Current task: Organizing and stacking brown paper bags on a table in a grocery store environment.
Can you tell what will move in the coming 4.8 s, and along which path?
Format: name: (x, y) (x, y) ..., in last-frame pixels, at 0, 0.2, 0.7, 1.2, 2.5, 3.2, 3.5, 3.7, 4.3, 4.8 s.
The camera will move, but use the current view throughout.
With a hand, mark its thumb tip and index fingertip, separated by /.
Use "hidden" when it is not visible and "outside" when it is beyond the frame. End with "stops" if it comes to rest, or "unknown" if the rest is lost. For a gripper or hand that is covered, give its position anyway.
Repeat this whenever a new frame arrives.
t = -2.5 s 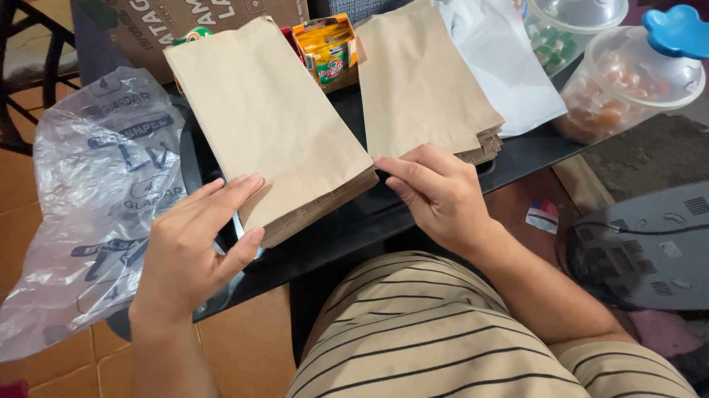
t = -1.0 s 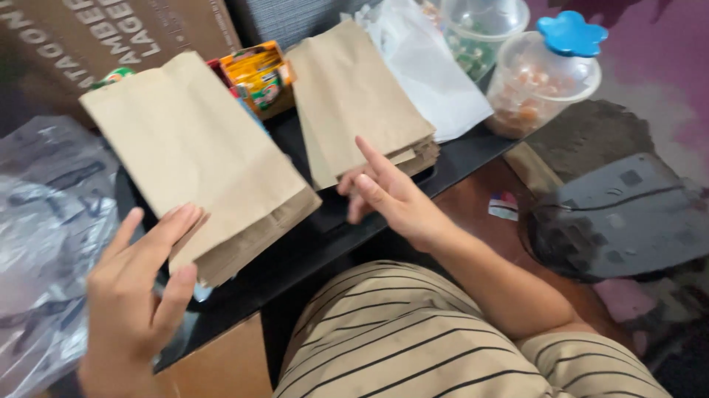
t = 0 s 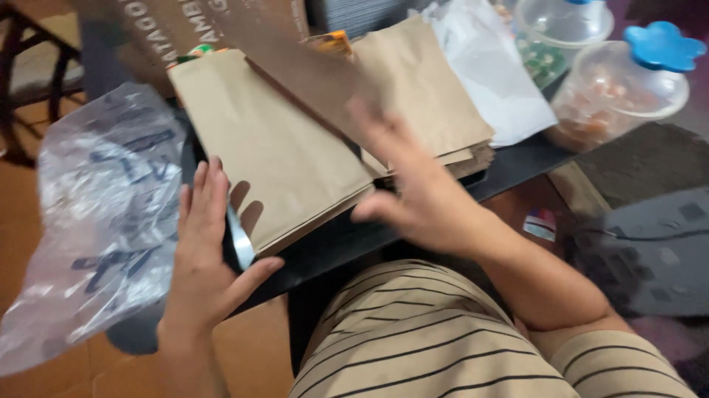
brown paper bag: (305, 72) (438, 38) (419, 96) (419, 96) hidden hidden hidden hidden hidden hidden
brown paper bag: (266, 149) (266, 149) (266, 149) (266, 149) (418, 88) (412, 92) (412, 92) (412, 92) hidden hidden
brown paper bag: hidden hidden hidden hidden (270, 135) (264, 129) (264, 134) (255, 123) (418, 89) (407, 95)
brown paper bag: hidden hidden hidden hidden hidden hidden hidden (274, 153) (274, 153) (266, 126)
left hand: (281, 256)/(217, 177) (278, 247)/(255, 183) (274, 243)/(259, 185) (274, 241)/(260, 184) (275, 239)/(256, 180) (263, 221)/(265, 186) (264, 227)/(243, 185) (260, 231)/(229, 197) (282, 232)/(269, 196) (259, 220)/(262, 193)
right hand: (356, 210)/(353, 110) (470, 128)/(487, 73) (422, 172)/(435, 119) (392, 199)/(375, 187) (422, 149)/(433, 115) (337, 241)/(343, 199) (312, 298)/(296, 213) (331, 252)/(316, 163) (444, 140)/(445, 113) (420, 182)/(428, 126)

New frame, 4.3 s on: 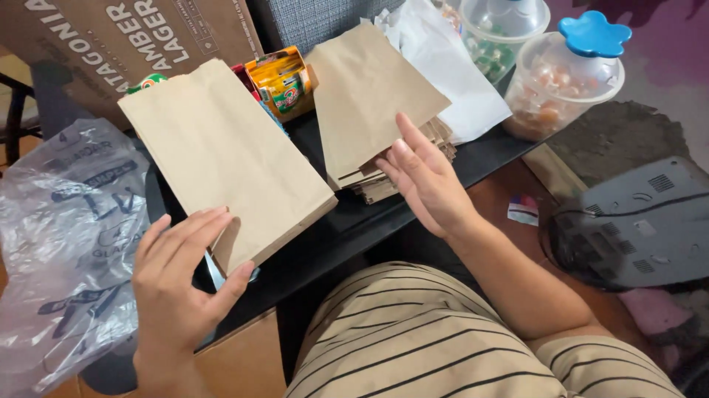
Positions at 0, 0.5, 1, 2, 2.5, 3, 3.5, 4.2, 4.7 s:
brown paper bag: (225, 160) (206, 156) (193, 159) (381, 90) (368, 101) (368, 101) (368, 101) hidden hidden
brown paper bag: hidden hidden hidden (219, 160) (219, 160) (219, 160) (250, 95) (374, 96) (364, 103)
left hand: (246, 256)/(230, 221) (219, 248)/(222, 219) (227, 246)/(212, 217) (246, 256)/(222, 218) (247, 253)/(225, 216) (251, 255)/(225, 215) (258, 251)/(186, 199) (253, 248)/(233, 212) (250, 248)/(230, 213)
right hand: (401, 146)/(403, 117) (382, 189)/(386, 132) (257, 230)/(245, 222) (414, 130)/(422, 96) (378, 170)/(368, 162) (315, 240)/(314, 206) (313, 243)/(302, 145) (390, 168)/(405, 124) (354, 209)/(342, 188)

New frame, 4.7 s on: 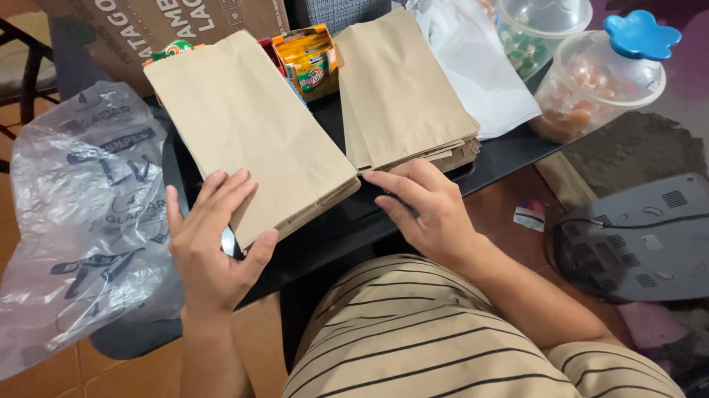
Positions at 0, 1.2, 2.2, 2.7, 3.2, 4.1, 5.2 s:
brown paper bag: (250, 133) (246, 135) (403, 84) (403, 84) (403, 84) hidden hidden
brown paper bag: hidden hidden (250, 131) (242, 128) (303, 67) (400, 89) (400, 89)
brown paper bag: hidden hidden hidden hidden (249, 136) (249, 136) (340, 59)
left hand: (274, 227)/(255, 189) (277, 229)/(247, 183) (267, 225)/(250, 179) (264, 222)/(222, 171) (264, 226)/(204, 166) (288, 237)/(247, 169) (278, 228)/(240, 175)
right hand: (381, 197)/(370, 174) (312, 294)/(316, 207) (413, 157)/(415, 114) (296, 295)/(285, 206) (382, 200)/(356, 100) (372, 236)/(358, 187) (385, 157)/(394, 99)

